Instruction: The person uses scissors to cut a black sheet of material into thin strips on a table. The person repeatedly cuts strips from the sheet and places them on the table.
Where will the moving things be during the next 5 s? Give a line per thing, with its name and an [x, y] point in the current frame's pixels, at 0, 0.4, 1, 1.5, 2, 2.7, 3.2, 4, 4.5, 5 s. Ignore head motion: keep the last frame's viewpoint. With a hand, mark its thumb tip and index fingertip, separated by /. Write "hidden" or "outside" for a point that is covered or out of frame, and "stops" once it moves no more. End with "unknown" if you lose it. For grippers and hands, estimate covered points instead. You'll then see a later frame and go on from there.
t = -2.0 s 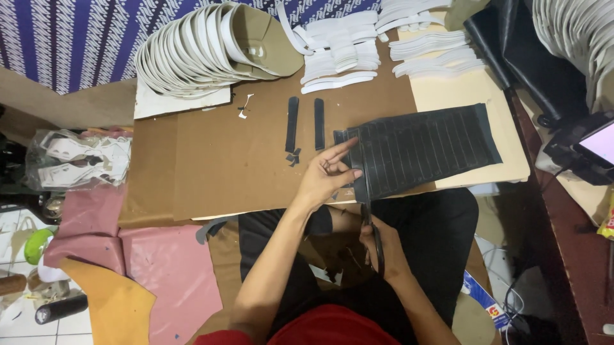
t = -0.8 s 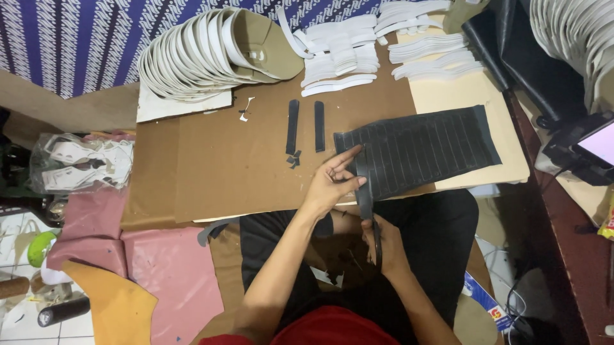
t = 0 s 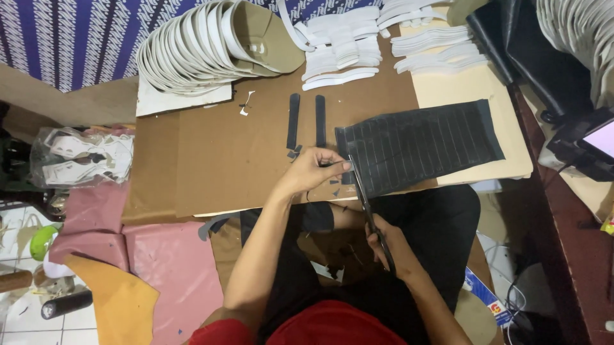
large black scissors: [367, 210] [368, 210] [377, 205] [373, 205] [371, 206] [374, 208] [392, 207] [386, 210] [373, 224] [371, 213]
thin black strip: [348, 172] [347, 174] [318, 144] [311, 120] [322, 120] stops
left hand: [349, 170]/[348, 170] [346, 171]/[348, 170] [303, 143]/[301, 141] [306, 136]/[305, 135] [316, 140]/[321, 138] [332, 125]/[314, 119] [351, 145]/[345, 130] [361, 165]/[363, 156] [360, 177]/[363, 156] [360, 183]/[361, 163]
right hand: [370, 234]/[366, 240] [373, 232]/[370, 244] [374, 221]/[373, 240] [372, 225]/[368, 241] [371, 226]/[368, 243] [375, 229]/[370, 246] [391, 226]/[382, 242] [382, 231]/[376, 245] [372, 240]/[362, 259] [372, 228]/[364, 249]

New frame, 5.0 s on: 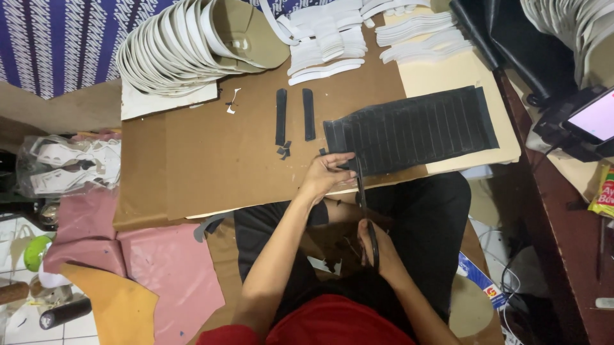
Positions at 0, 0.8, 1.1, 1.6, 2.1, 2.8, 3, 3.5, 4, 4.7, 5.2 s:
large black scissors: [365, 207] [364, 205] [364, 200] [365, 201] [365, 196] [364, 195] [364, 192] [363, 190] [362, 192] [359, 202] [359, 198]
thin black strip: hidden hidden hidden hidden hidden hidden hidden hidden [352, 177] [337, 164] [337, 164]
left hand: [352, 177]/[352, 157] [355, 172]/[348, 151] [357, 176]/[350, 154] [357, 177]/[349, 153] [355, 172]/[347, 149] [350, 162]/[342, 140] [351, 163]/[343, 141] [350, 164]/[343, 142] [349, 160]/[341, 140] [334, 156]/[338, 160] [334, 158]/[339, 164]
right hand: [366, 222]/[360, 244] [361, 216]/[363, 245] [361, 208]/[359, 237] [360, 208]/[361, 238] [361, 199]/[357, 227] [360, 196]/[358, 227] [360, 190]/[355, 219] [358, 189]/[357, 221] [354, 191]/[357, 221] [363, 226]/[359, 228] [364, 221]/[362, 229]

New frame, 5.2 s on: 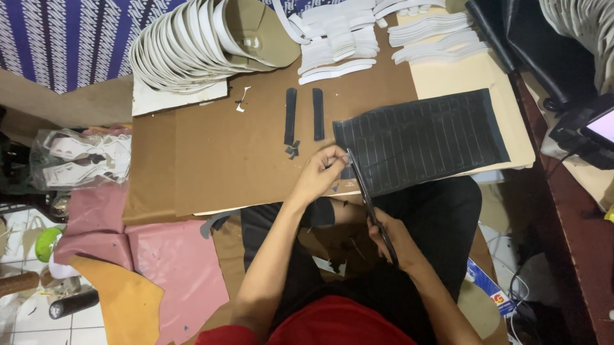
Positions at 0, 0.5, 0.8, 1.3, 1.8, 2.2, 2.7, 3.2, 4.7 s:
large black scissors: [367, 201] [372, 197] [401, 173] [383, 168] [373, 196] [377, 197] [373, 197] [372, 202] [369, 200]
thin black strip: [346, 167] [338, 172] [368, 160] [355, 198] [358, 181] [358, 176] [350, 173] [345, 171] [331, 143]
left hand: [343, 160]/[348, 166] [348, 152]/[349, 153] [342, 163]/[337, 162] [369, 171]/[370, 168] [363, 162]/[366, 169] [369, 169]/[370, 175] [364, 176]/[364, 179] [355, 180]/[358, 180] [363, 161]/[353, 152]
right hand: [372, 225]/[369, 233] [370, 214]/[371, 230] [365, 192]/[374, 191] [353, 199]/[370, 195] [373, 221]/[358, 211] [380, 225]/[357, 220] [379, 227]/[361, 226] [381, 234]/[369, 238] [371, 221]/[355, 236]

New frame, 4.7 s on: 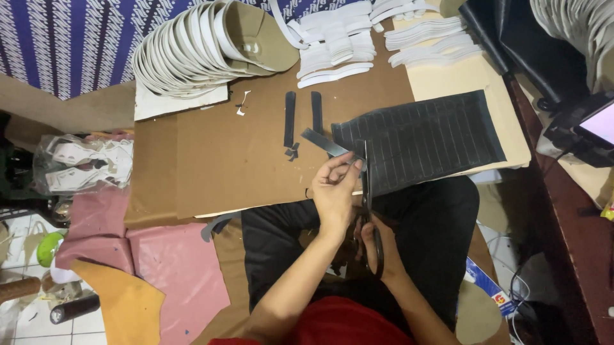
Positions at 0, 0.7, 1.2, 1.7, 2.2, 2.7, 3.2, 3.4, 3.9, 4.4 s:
large black scissors: [367, 201] [370, 202] [369, 202] [379, 183] [379, 173] [388, 188] [389, 188] [402, 189] [411, 188] [374, 163]
thin black strip: [329, 146] [339, 144] [340, 147] [330, 209] [326, 172] [294, 124] [294, 114] [289, 121] stops
left hand: [360, 163]/[351, 154] [358, 169]/[347, 149] [350, 171]/[338, 139] [345, 228]/[345, 214] [328, 174]/[323, 173] [294, 118]/[289, 119] [298, 122]/[289, 114] [304, 116]/[284, 101] [378, 162]/[369, 141] [361, 154]/[364, 146]
right hand: [369, 222]/[354, 237] [372, 222]/[357, 213] [372, 219]/[370, 240] [344, 220]/[363, 210] [342, 201]/[360, 200] [354, 209]/[365, 211] [356, 208]/[368, 212] [378, 206]/[385, 213] [387, 198]/[393, 208] [377, 182]/[391, 169]

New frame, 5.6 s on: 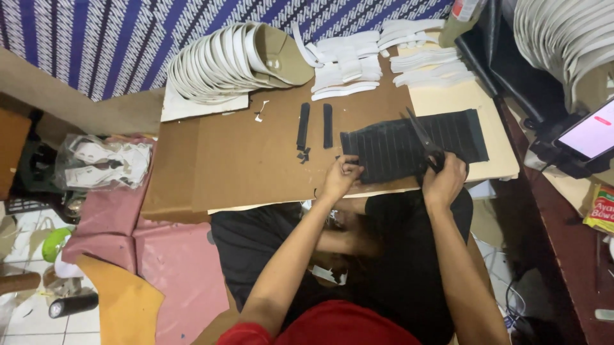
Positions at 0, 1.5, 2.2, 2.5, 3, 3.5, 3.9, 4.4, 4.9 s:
large black scissors: [427, 146] [367, 210] [368, 210] [368, 209] [367, 206] [367, 202] stops
left hand: [362, 170]/[357, 159] [357, 183]/[355, 166] [358, 184]/[357, 167] [361, 182]/[359, 166] [359, 179]/[354, 163] [361, 180]/[356, 162] [358, 177]/[350, 158] [361, 182]/[353, 161] [356, 170]/[349, 152]
right hand: [430, 161]/[439, 158] [367, 221]/[365, 244] [368, 218]/[364, 242] [367, 218]/[365, 243] [365, 215]/[364, 241] [362, 208]/[363, 235] [363, 208]/[362, 235] [366, 203]/[364, 233] [362, 198]/[360, 228]

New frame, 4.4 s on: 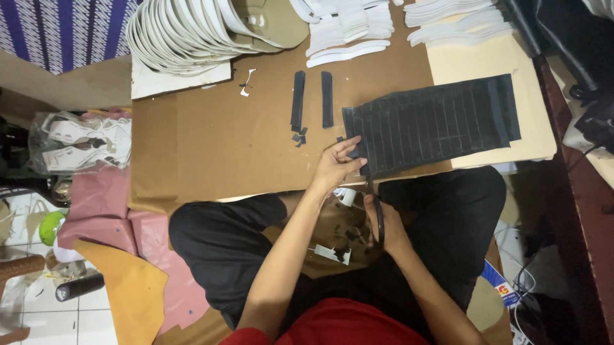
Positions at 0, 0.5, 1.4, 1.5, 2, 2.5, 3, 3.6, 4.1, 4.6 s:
large black scissors: [372, 188] [371, 185] [369, 176] [368, 176] [367, 175] [370, 186] [371, 182] [370, 182] [371, 184] [372, 188]
thin black strip: hidden hidden [359, 159] [359, 159] [358, 160] [343, 162] [356, 163] [361, 163] [350, 161] [348, 160]
left hand: [365, 164]/[357, 139] [360, 150]/[352, 128] [360, 153]/[351, 127] [359, 153]/[351, 128] [357, 152]/[349, 128] [348, 145]/[347, 142] [357, 155]/[361, 161] [357, 157]/[364, 162] stops
right hand: [370, 194]/[367, 224] [366, 188]/[363, 218] [366, 176]/[363, 206] [365, 175]/[363, 206] [361, 177]/[364, 206] [374, 209]/[358, 203] [377, 209]/[356, 205] [380, 215]/[355, 212] [386, 218]/[365, 222] [385, 220]/[369, 226]

